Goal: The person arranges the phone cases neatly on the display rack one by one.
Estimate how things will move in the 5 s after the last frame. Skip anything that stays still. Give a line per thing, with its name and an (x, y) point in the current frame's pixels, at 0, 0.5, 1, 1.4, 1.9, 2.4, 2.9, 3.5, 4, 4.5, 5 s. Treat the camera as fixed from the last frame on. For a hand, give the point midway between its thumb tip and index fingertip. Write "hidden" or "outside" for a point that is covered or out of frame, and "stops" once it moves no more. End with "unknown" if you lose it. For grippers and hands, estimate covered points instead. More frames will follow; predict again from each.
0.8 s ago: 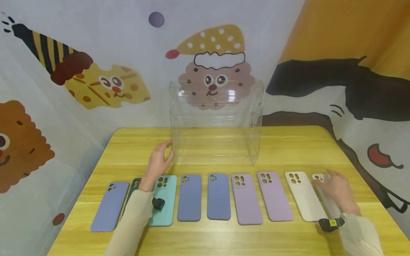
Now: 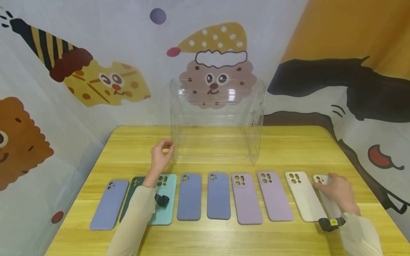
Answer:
white phone case with small camera holes: (334, 198) (334, 195) (324, 185) (311, 174) (292, 160) (270, 150) (243, 141) (214, 127) (200, 102) (197, 95) (190, 100)
right hand: (326, 181) (326, 175) (318, 164) (306, 154) (289, 141) (265, 132) (238, 123) (211, 107) (197, 81) (195, 76) (190, 81)

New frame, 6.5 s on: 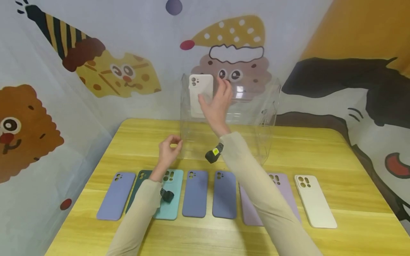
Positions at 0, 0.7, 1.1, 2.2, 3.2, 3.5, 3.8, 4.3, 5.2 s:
cream phone case with large camera holes: (315, 201) (315, 201) (315, 201) (315, 201) (315, 201) (317, 201) (317, 201) (317, 199) (309, 175)
right hand: (210, 85) (219, 105) (224, 116) (274, 163) (313, 181) (311, 183) (311, 183) (314, 180) (309, 155)

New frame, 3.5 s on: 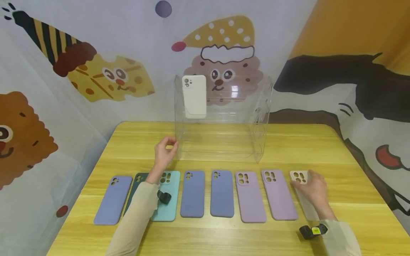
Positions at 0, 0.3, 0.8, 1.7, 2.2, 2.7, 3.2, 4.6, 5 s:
cream phone case with large camera holes: (310, 196) (310, 195) (311, 193) (302, 171) (284, 156) (262, 139) (240, 119) (223, 91) (222, 93)
right hand: (305, 178) (305, 178) (308, 175) (302, 151) (283, 136) (259, 121) (238, 101) (226, 72) (223, 75)

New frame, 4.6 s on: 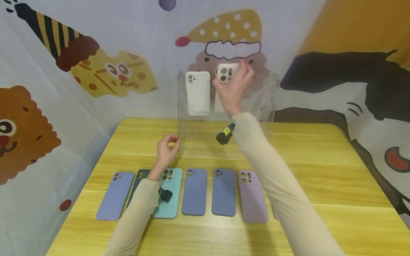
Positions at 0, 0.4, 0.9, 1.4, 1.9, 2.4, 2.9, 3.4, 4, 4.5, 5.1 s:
lilac phone case: (275, 214) (275, 214) (275, 214) (275, 214) (275, 214) (275, 214) (275, 214) (275, 214) (275, 214) (275, 214) (283, 195)
right hand: (231, 68) (228, 72) (227, 73) (230, 73) (230, 84) (232, 100) (237, 119) (248, 142) (264, 163) (278, 174) (279, 179)

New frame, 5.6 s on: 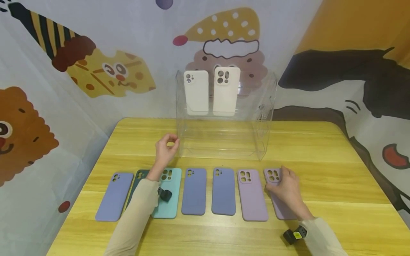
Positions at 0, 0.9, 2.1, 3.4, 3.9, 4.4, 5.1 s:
lilac phone case: (281, 194) (282, 190) (275, 158) (262, 75) (258, 77) (257, 86) (255, 92)
right hand: (278, 178) (281, 172) (275, 141) (268, 53) (264, 57) (261, 69) (259, 75)

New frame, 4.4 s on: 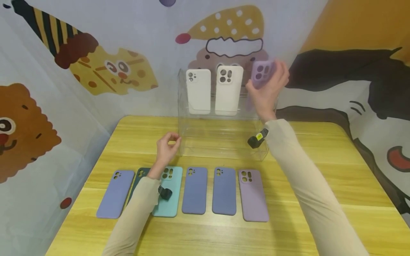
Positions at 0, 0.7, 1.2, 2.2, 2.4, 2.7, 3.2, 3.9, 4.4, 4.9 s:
right hand: (265, 69) (263, 75) (264, 76) (268, 103) (266, 116) (264, 133) (258, 157) (254, 172) (250, 175) (248, 176)

